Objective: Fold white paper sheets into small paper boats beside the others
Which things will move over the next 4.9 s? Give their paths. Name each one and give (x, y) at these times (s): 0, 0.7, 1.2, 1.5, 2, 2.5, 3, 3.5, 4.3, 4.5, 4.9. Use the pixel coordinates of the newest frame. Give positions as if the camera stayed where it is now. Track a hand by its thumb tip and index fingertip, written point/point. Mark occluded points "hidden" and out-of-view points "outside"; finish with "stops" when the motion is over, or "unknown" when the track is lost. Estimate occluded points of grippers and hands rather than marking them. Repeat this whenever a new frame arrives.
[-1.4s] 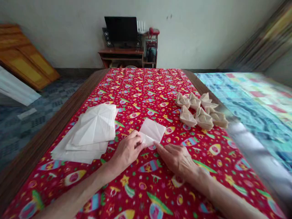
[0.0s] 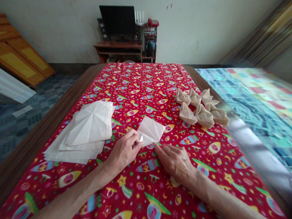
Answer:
left hand: (141, 141)/(137, 147) (141, 142)/(137, 147) (141, 141)/(137, 146) (141, 140)/(136, 145) (141, 144)/(152, 139) (143, 151)/(153, 142) (129, 154)/(147, 146) (123, 149)/(135, 148) (134, 137)/(144, 134) (138, 136)/(147, 133) (131, 150)/(146, 142)
right hand: (162, 153)/(154, 144) (161, 153)/(155, 144) (160, 152)/(155, 146) (160, 152)/(155, 145) (160, 152)/(155, 147) (159, 150)/(155, 146) (159, 150)/(156, 145) (159, 149)/(156, 143) (165, 140)/(160, 138) (159, 155)/(154, 153) (154, 144)/(155, 148)

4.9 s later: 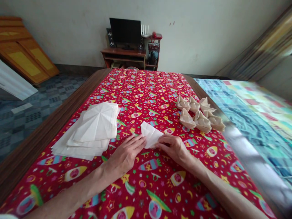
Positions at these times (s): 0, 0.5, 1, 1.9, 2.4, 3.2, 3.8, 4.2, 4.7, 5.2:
left hand: (134, 150)/(148, 142) (136, 150)/(149, 142) (137, 151)/(150, 144) (138, 152)/(150, 145) (138, 152)/(149, 145) (149, 133)/(153, 128) (149, 134)/(149, 132) (149, 134)/(150, 132) (148, 134)/(150, 126) (145, 142)/(149, 120)
right hand: (156, 144)/(157, 148) (155, 138)/(158, 141) (155, 137)/(158, 140) (155, 136)/(159, 140) (155, 137)/(159, 140) (154, 137)/(158, 140) (155, 137)/(158, 139) (155, 137)/(158, 140) (154, 138)/(150, 138) (153, 138)/(151, 139)

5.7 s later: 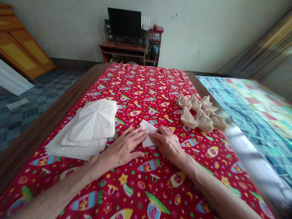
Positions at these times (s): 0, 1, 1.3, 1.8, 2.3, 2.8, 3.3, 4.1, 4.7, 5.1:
left hand: (143, 153)/(150, 134) (142, 150)/(149, 140) (143, 154)/(151, 143) (142, 154)/(152, 143) (142, 152)/(151, 143) (144, 153)/(152, 143) (143, 153)/(152, 144) (147, 148)/(147, 149) (149, 138)/(152, 123) (148, 138)/(154, 122)
right hand: (153, 137)/(151, 138) (155, 136)/(157, 139) (155, 136)/(158, 140) (155, 136)/(157, 139) (155, 136)/(157, 139) (156, 135)/(156, 135) (158, 162)/(152, 145) (163, 149)/(160, 148) (161, 140)/(166, 136) (161, 140)/(165, 136)

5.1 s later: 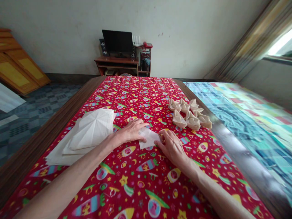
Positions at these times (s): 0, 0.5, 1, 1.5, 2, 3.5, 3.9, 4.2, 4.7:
white paper sheet folded small: (149, 138) (148, 138) (150, 138) (150, 138) (149, 133) (150, 139) (152, 128) (150, 135) (149, 135)
left hand: (145, 141)/(149, 126) (145, 136)/(145, 130) (142, 134)/(146, 134) (137, 141)/(145, 138) (155, 155)/(159, 141) (142, 138)/(139, 137) (143, 126)/(144, 129) (140, 137)/(141, 140) (139, 139)/(139, 142)
right hand: (157, 141)/(159, 138) (156, 141)/(157, 142) (158, 135)/(156, 136) (163, 141)/(156, 141) (159, 153)/(154, 139) (158, 137)/(157, 122) (163, 128)/(161, 129) (159, 138)/(158, 139) (162, 140)/(159, 142)

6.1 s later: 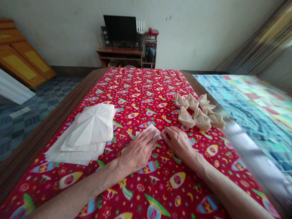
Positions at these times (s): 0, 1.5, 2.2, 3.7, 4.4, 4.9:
white paper sheet folded small: (152, 131) (148, 132) (146, 127) (149, 140) stops
left hand: (152, 149)/(160, 137) (137, 138)/(141, 131) (139, 134)/(132, 116) (144, 135)/(147, 139) (144, 140)/(148, 138) (145, 148)/(146, 149)
right hand: (163, 133)/(165, 137) (155, 139)/(152, 139) (155, 134)/(151, 132) (155, 137)/(152, 135) (158, 140)/(154, 136) (158, 142)/(154, 138)

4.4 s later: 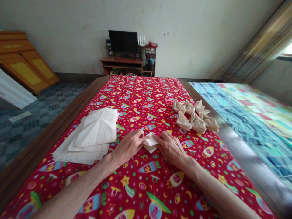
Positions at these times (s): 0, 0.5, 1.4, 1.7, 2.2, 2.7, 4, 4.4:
left hand: (145, 142)/(149, 140) (146, 149)/(146, 151) (144, 140)/(142, 143) (144, 139)/(141, 142) (145, 139)/(143, 139) (146, 155)/(154, 141) (138, 150)/(144, 141) (143, 138)/(140, 142)
right hand: (158, 142)/(155, 139) (158, 144)/(155, 140) (156, 142)/(156, 145) (156, 141)/(158, 144) (156, 140)/(159, 144) (157, 140)/(159, 144) (168, 156)/(155, 146) (164, 153)/(153, 147)

